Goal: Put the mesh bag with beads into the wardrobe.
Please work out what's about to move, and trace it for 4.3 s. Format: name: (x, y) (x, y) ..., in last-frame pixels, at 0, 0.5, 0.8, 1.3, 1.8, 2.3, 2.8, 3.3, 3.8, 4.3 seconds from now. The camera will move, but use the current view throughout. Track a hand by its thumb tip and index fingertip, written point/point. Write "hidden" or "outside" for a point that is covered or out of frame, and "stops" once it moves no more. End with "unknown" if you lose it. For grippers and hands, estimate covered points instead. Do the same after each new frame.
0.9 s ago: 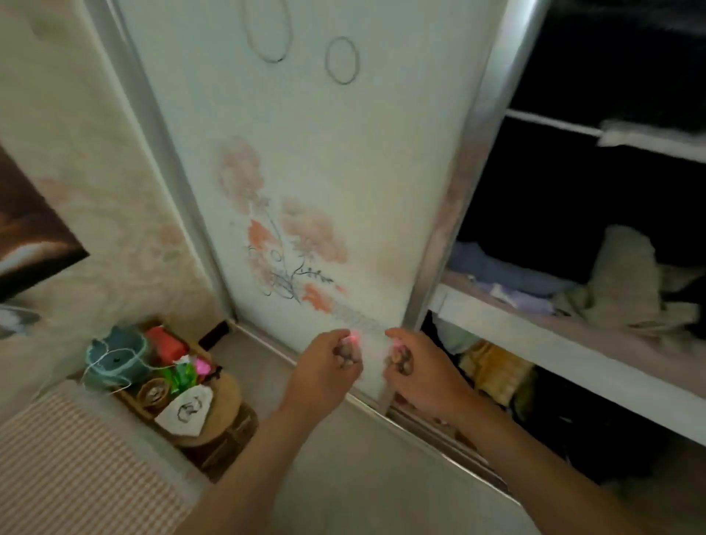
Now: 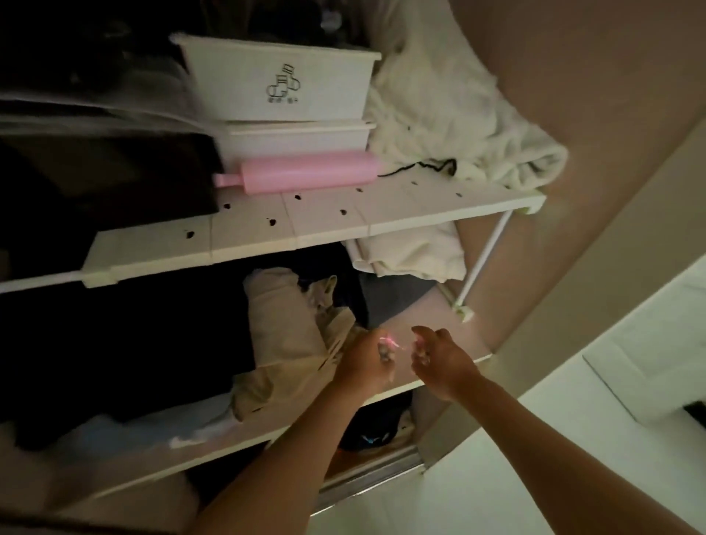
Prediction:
small mesh bag of beads with pink tie: (385, 350) (399, 334) (395, 337) (389, 340) (389, 340) (395, 339) (400, 338) (504, 272) outside outside
small mesh bag of beads with pink tie: (421, 351) (429, 333) (444, 330) (476, 335) (478, 328) (475, 332) (475, 332) (475, 332) hidden hidden
left hand: (390, 361)/(394, 345) (402, 338)/(398, 323) (434, 323)/(431, 305) (486, 332)/(478, 329) (482, 328)/(489, 321) (414, 303)/(421, 302) (402, 343)/(398, 335) (509, 268)/(496, 260) outside outside
right hand: (413, 360)/(413, 327) (431, 336)/(422, 312) (442, 342)/(442, 308) (479, 364)/(467, 327) (476, 360)/(473, 325) (448, 333)/(438, 316) (410, 352)/(412, 333) (499, 299)/(504, 261) outside outside

